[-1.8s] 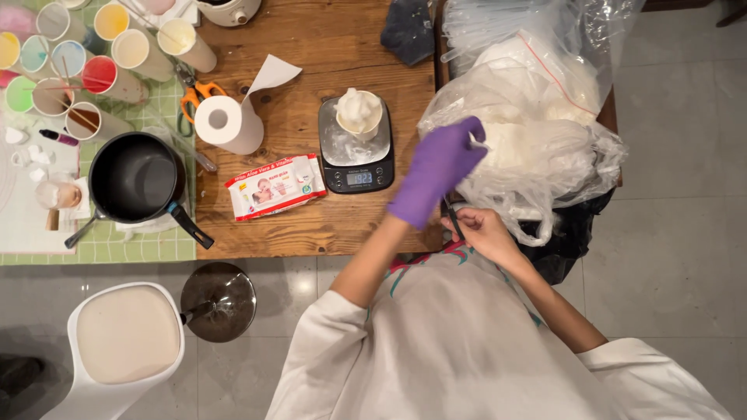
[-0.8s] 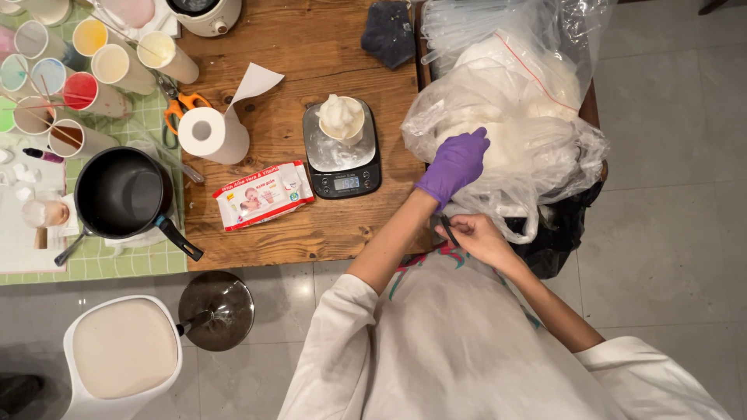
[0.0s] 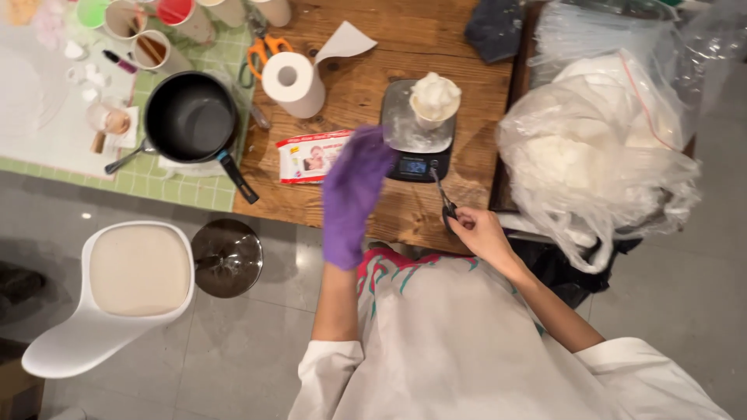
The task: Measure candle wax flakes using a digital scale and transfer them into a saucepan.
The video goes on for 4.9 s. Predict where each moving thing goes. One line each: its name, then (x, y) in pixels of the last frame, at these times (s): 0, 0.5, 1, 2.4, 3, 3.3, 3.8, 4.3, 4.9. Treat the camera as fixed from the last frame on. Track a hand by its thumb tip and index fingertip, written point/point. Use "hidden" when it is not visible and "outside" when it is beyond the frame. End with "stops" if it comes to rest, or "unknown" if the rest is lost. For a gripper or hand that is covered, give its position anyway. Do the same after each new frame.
black-handled scissors: (446, 203) (387, 182) (392, 171) (306, 100) (296, 105) (304, 120) (366, 165) (383, 195) (399, 223)
toilet paper roll: (293, 84) (293, 84) (293, 84) (294, 105) stops
piece of white tissue: hidden hidden hidden (262, 121) (216, 199) (230, 178) (339, 139) (358, 165) (276, 162)
left hand: (363, 155)/(373, 142) (253, 213)/(265, 214) (280, 182)/(311, 160) (264, 147)/(254, 144) (153, 206)/(167, 197) (188, 182)/(175, 166) (319, 161)/(327, 146) (361, 171)/(366, 163) (259, 170)/(274, 157)
right hand: (446, 220)/(449, 218) (387, 198)/(399, 194) (383, 185)/(394, 157) (299, 120)/(313, 90) (296, 125)/(305, 90) (300, 139)/(310, 136) (387, 164)/(369, 199) (400, 182)/(382, 224) (437, 219)/(398, 254)

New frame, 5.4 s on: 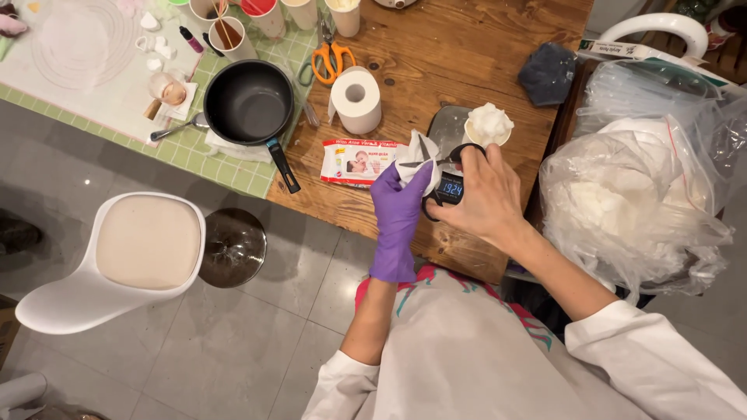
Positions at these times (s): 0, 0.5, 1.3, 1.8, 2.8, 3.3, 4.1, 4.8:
black-handled scissors: (448, 173) (444, 173) (470, 201) (465, 204) (528, 217) (530, 191) (474, 224) (313, 181)
piece of white tissue: (418, 161) (410, 169) (444, 169) (420, 162) (425, 158) (466, 183) (329, 153) (233, 163)
left hand: (427, 167)/(423, 156) (416, 170)/(413, 161) (453, 180)/(453, 174) (418, 183)/(418, 165) (430, 164)/(436, 159) (477, 184)/(470, 177) (333, 162)/(335, 155) (221, 166)/(227, 156)
right hand: (433, 205)/(461, 164) (440, 207)/(465, 159) (522, 199)/(450, 226) (518, 216)/(446, 229) (576, 217)/(492, 243) (502, 234)/(534, 178) (476, 237)/(480, 220) (327, 182)/(330, 180)

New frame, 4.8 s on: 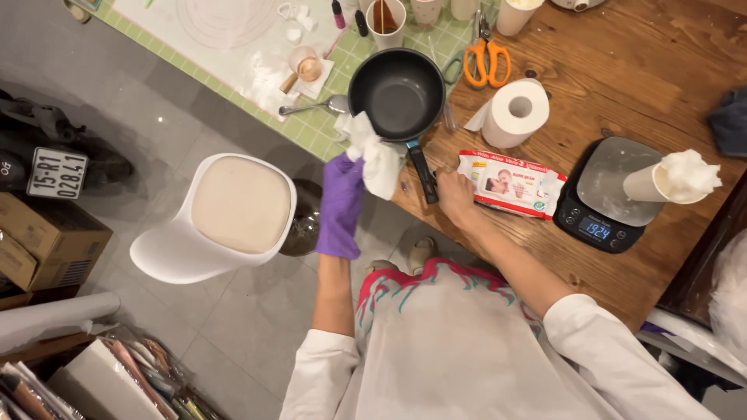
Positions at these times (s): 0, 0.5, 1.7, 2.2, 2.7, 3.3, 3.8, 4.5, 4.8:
black-handled scissors: (434, 182) hidden hidden hidden (429, 165) stops
piece of white tissue: (373, 155) (450, 144) (481, 130) (467, 137) (468, 148) (423, 148) (422, 135) (421, 116) (421, 116)
left hand: (362, 156)/(368, 146) (446, 141)/(452, 129) (474, 155)/(470, 108) (461, 154)/(466, 135) (453, 160)/(456, 153) (332, 120)/(378, 97) (391, 113)/(443, 99) (590, 218)/(603, 216) (740, 277)/(730, 265)
right hand: (439, 183)/(442, 180) (454, 169)/(466, 120) (496, 132)/(502, 118) (486, 146)/(470, 137) (469, 151)/(467, 144) (431, 146)/(440, 124) (482, 156)/(476, 147) (627, 260)/(612, 251) outside

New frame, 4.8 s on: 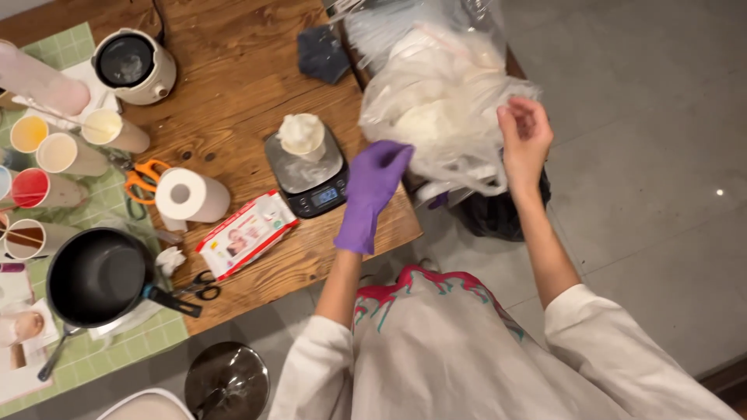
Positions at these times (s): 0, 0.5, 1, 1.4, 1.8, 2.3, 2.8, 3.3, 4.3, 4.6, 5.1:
white handled plastic bag of wax: (446, 126) (439, 120) (459, 110) (460, 113) (456, 116) (464, 116) (463, 118) (463, 114) (460, 100) (453, 112) (461, 115)
left hand: (402, 147)/(396, 143) (366, 128)/(366, 118) (411, 120)/(404, 117) (462, 78)/(454, 68) (490, 123)/(482, 70) (474, 81)/(484, 79) (460, 101)/(456, 101) (470, 104)/(481, 79) (431, 128)/(408, 74) (408, 66)/(403, 60) (448, 60)/(441, 60)
right hand: (501, 109)/(508, 100) (465, 94)/(476, 61) (506, 76)/(509, 71) (502, 98)/(506, 89) (501, 103)/(505, 92) (495, 81)/(480, 88) (472, 100)/(482, 96) (486, 90)/(483, 88) (497, 119)/(500, 113) (495, 147)/(487, 119) (489, 114)/(487, 120)

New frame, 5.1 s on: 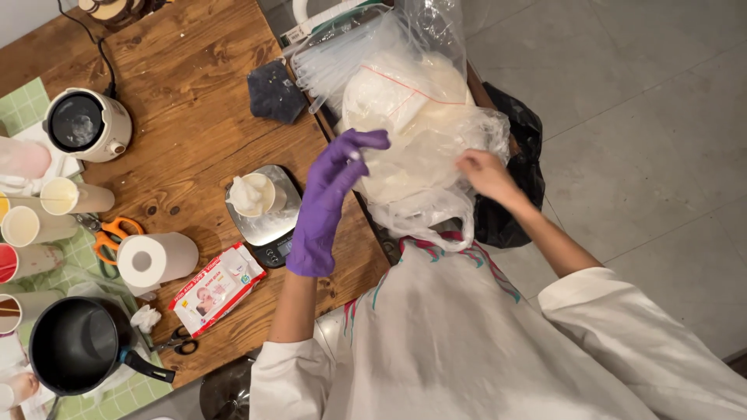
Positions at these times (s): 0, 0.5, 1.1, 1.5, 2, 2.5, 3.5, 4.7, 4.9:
white handled plastic bag of wax: (426, 169) (418, 170) (415, 167) (415, 169) (422, 187) (425, 185) stops
left hand: (372, 176)/(365, 174) (338, 138)/(345, 94) (329, 134)/(334, 96) (348, 138)/(345, 107) (437, 160)/(442, 152) (400, 140)/(400, 129) (401, 169)/(414, 149) (395, 182)/(356, 170) (407, 182)/(364, 169)
right hand: (458, 163)/(458, 165) (455, 159)/(450, 147) (443, 173)/(458, 142) (476, 148)/(486, 138) (440, 162)/(435, 145) (415, 182)/(422, 172) (419, 140)/(415, 143) (442, 129)/(447, 117) (438, 104)/(440, 79)

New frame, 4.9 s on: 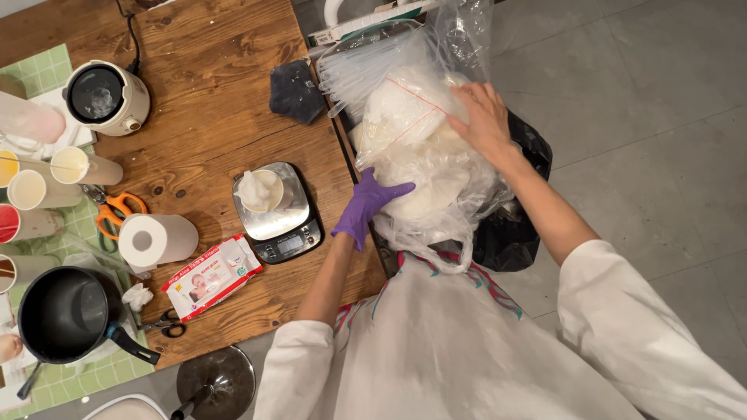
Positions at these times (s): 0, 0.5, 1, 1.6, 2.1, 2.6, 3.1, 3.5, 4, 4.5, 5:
white handled plastic bag of wax: (432, 189) (432, 195) (429, 195) (428, 195) (433, 202) (417, 198) (412, 200) (420, 205) (409, 205) stops
large clear plastic bag: (462, 64) (466, 68) (458, 72) (482, 83) (505, 99) (500, 90) (480, 76) (460, 92) (441, 89) (452, 100) (431, 90)
left hand: (413, 186)/(371, 168) (415, 184)/(391, 170) (419, 184)/(397, 181) (431, 186)/(401, 174) (441, 175)/(404, 177) (406, 186)/(394, 179) (364, 216)/(372, 182) (364, 215)/(371, 183) (354, 212)/(368, 194) (362, 218)/(363, 183) (368, 218)/(362, 180)
right hand: (452, 111)/(456, 88) (487, 113)/(481, 99) (449, 143)/(473, 105) (461, 164)/(460, 137) (476, 176)/(486, 144) (448, 164)/(460, 131) (470, 139)/(457, 117) (445, 148)/(438, 139) (431, 187)/(420, 177) (406, 207)/(398, 195) (399, 208)/(399, 187)

